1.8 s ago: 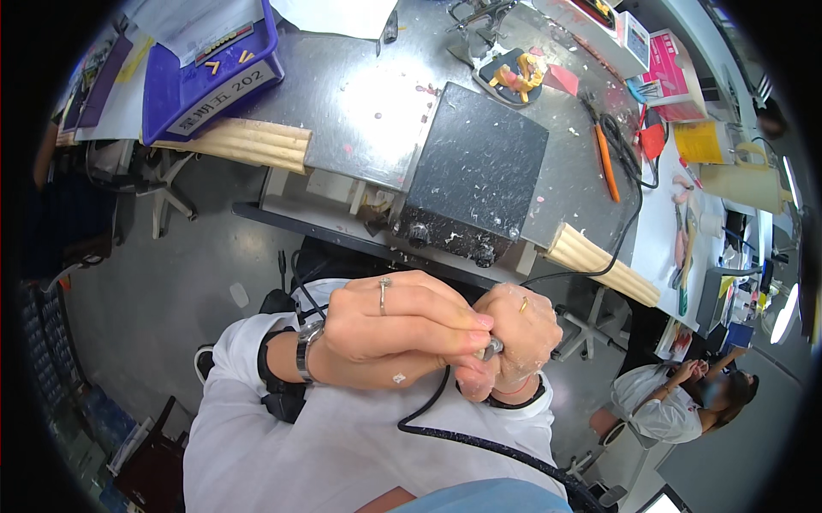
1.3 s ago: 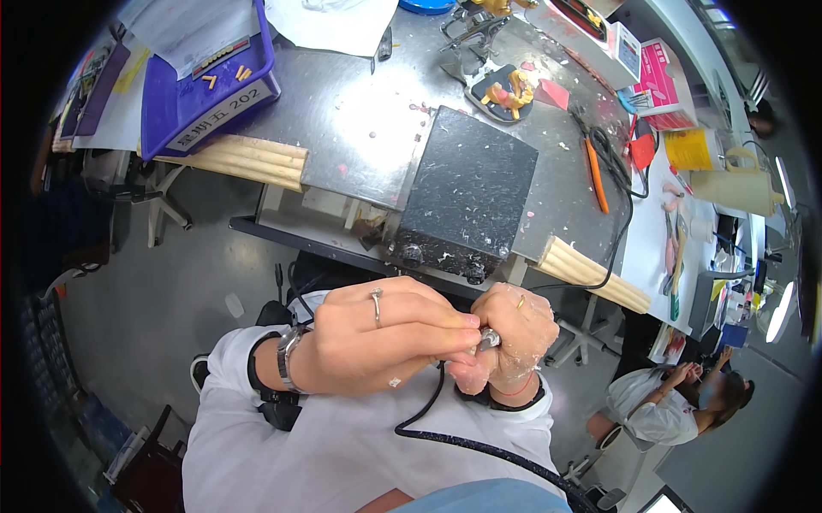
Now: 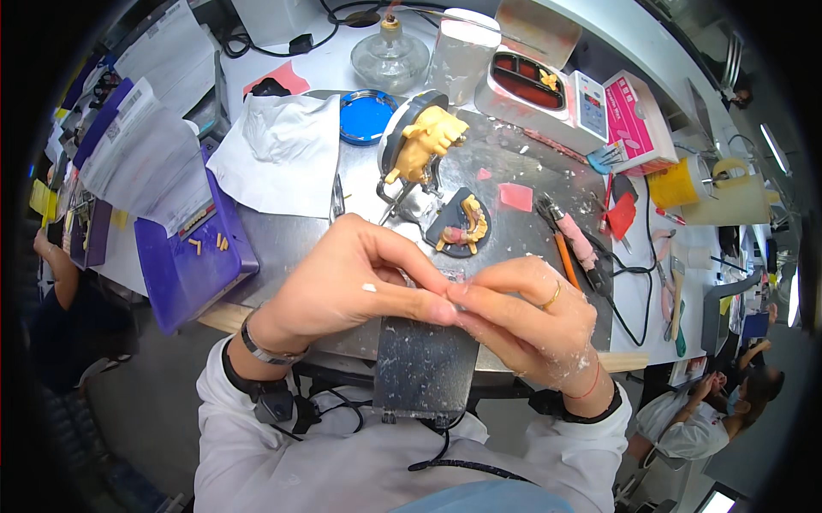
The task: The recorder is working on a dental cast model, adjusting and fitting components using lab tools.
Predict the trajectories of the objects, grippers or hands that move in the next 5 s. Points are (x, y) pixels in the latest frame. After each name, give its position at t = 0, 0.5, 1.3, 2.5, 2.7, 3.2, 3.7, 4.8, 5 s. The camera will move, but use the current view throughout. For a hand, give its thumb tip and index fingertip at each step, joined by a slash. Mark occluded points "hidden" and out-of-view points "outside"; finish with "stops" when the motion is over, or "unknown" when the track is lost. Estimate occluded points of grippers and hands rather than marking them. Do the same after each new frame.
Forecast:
rotary handpiece with pink grip: (577, 242) (577, 242) (577, 242) (577, 242) (577, 242) (577, 242) hidden (572, 221) (602, 230)
small artificial tooth: (455, 308) (468, 244) (450, 248) (450, 249) (450, 250) (450, 241) hidden (405, 449) (408, 448)
left hand: (440, 311)/(444, 288) (430, 261)/(437, 258) (421, 272)/(438, 238) (423, 270)/(436, 237) (427, 268)/(440, 233) (421, 271)/(436, 236) (424, 270)/(434, 243) (404, 449)/(405, 443) (403, 446)/(406, 444)
right hand: (465, 320)/(466, 289) (476, 255)/(478, 237) (466, 260)/(464, 239) (474, 262)/(467, 238) (472, 262)/(467, 239) (466, 253)/(461, 233) (488, 252)/(496, 234) (573, 225)/(585, 217) (596, 242)/(601, 235)

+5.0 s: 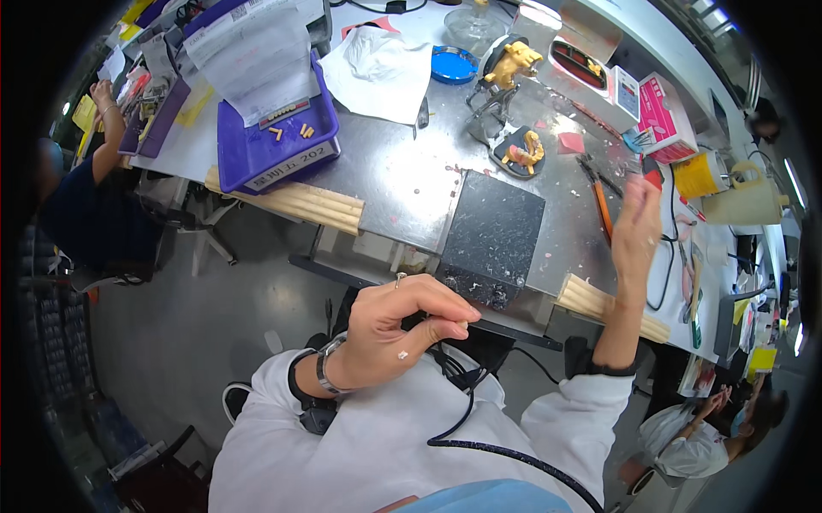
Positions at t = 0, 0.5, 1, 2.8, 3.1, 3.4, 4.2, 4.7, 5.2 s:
rotary handpiece with pink grip: (635, 187) (528, 373) (530, 377) (521, 365) (523, 361) (520, 367) (541, 406) (542, 397) (524, 361)
small artificial tooth: (464, 324) (478, 325) (492, 326) hidden hidden hidden (488, 360) (495, 362) (502, 363)
left hand: (459, 323)/(463, 318) (485, 322)/(489, 312) (479, 324)/(486, 319) (486, 365)/(496, 345) (479, 359)/(498, 343) (481, 358)/(498, 348) (484, 374)/(480, 359) (486, 367)/(497, 347) (476, 357)/(502, 345)
right hand: (630, 186)/(634, 188) (489, 350)/(497, 312) (483, 351)/(501, 338) (469, 368)/(514, 353) (481, 364)/(517, 351) (483, 365)/(514, 352) (487, 367)/(493, 356) (490, 362)/(499, 348) (466, 367)/(517, 351)

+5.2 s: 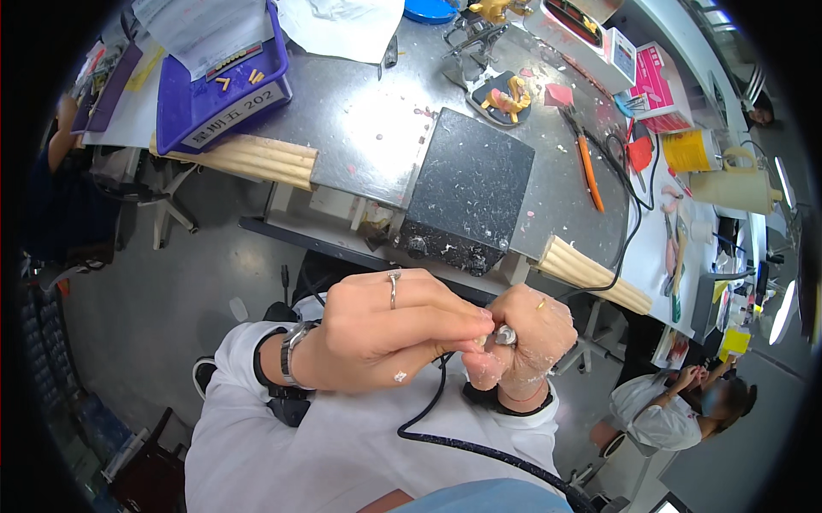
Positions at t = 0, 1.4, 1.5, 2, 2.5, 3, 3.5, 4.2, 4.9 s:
rotary handpiece with pink grip: (505, 336) (498, 344) (496, 345) (594, 132) stops
small artificial tooth: (482, 341) (483, 343) (481, 342) (453, 199) (484, 145) (489, 110) (493, 75) (529, 142) (490, 110)
left hand: (451, 333)/(483, 321) (454, 332)/(478, 323) (455, 332)/(477, 322) (443, 209)/(471, 201) (481, 144)/(504, 146) (500, 100)/(516, 117) (488, 69)/(524, 80) (496, 92)/(526, 43) (512, 36)/outside
right hand: (439, 346)/(497, 323) (443, 345)/(498, 330) (443, 345)/(498, 331) (589, 123)/(607, 118) (528, 162)/(544, 144) (512, 126)/(524, 96) (526, 133)/(546, 136) (522, 146)/(530, 123) (499, 122)/(506, 106)

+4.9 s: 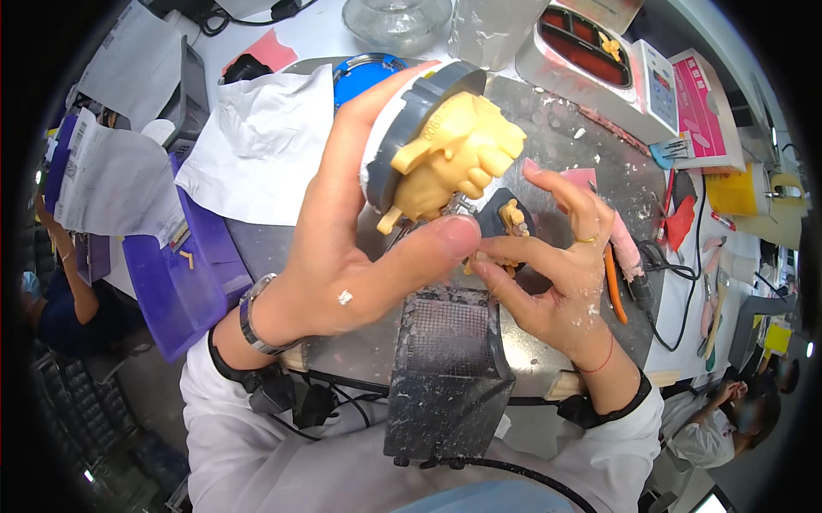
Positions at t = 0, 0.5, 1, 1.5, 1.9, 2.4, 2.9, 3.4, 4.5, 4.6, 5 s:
articulator with yellow dental casts: (450, 173) (443, 177) (443, 176) (443, 176) (451, 174) (463, 178) (503, 236) (508, 247) (509, 221) (494, 212) (507, 225)
left hand: (473, 237)/(428, 86) (457, 234)/(423, 87) (402, 241)/(374, 81) (363, 256)/(343, 87) (327, 257)/(345, 90) (458, 99)/(468, 89) (524, 243)/(528, 153) (496, 263)/(504, 154) (508, 198)/(497, 160) (498, 158)/(487, 151) (504, 155)/(489, 164)
right hand: (493, 267)/(498, 251) (503, 267)/(501, 255) (496, 272)/(499, 255) (502, 278)/(501, 254) (497, 275)/(500, 252) (492, 300)/(510, 203) (481, 322)/(591, 153) (490, 324)/(556, 171) (489, 312)/(578, 191) (486, 313)/(561, 207) (480, 316)/(542, 242)

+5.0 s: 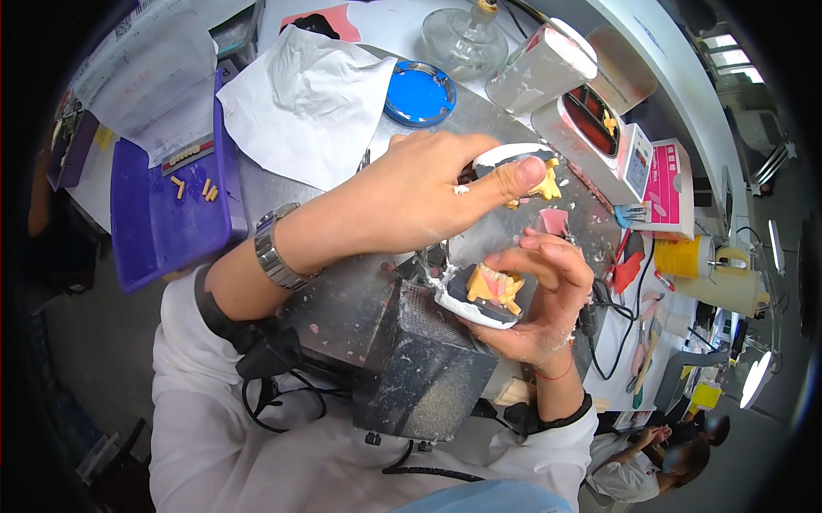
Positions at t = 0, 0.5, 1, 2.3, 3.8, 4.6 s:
articulator with yellow dental casts: (495, 237) (494, 240) (491, 243) (455, 187) (472, 179) (452, 235)
metal wax spatula: (575, 47) (575, 47) (575, 47) (510, 303) (591, 271) (540, 302)
left hand: (534, 175)/(500, 183) (532, 175)/(499, 186) (539, 178)/(507, 185) (452, 53)/(459, 118) (478, 78)/(492, 111) (379, 347)/(507, 122)
right hand: (461, 308)/(540, 245) (459, 308)/(532, 261) (461, 313)/(530, 256) (588, 408)/(583, 369) (651, 332)/(634, 310) (575, 324)/(554, 312)

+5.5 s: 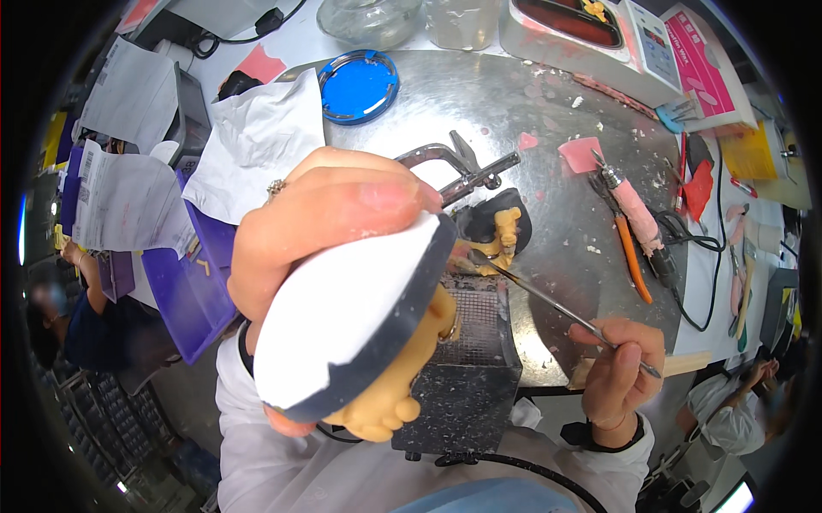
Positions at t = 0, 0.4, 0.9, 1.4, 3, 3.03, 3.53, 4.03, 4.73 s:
articulator with yellow dental casts: (398, 295) (415, 298) (430, 152) (466, 163) (436, 192) stops
metal wax spatula: (565, 312) (603, 324) outside outside hidden hidden hidden hidden hidden
left hand: (303, 466)/(374, 177) (307, 466)/(395, 215) (306, 104)/(381, 71) (365, 53)/(439, 71) (556, 473)/(554, 462) (566, 461)/(564, 451) (590, 432)/(584, 422) (591, 416)/(582, 413) (623, 419)/(606, 422)
right hand: (629, 347)/(609, 328) (674, 385)/(657, 350) unknown

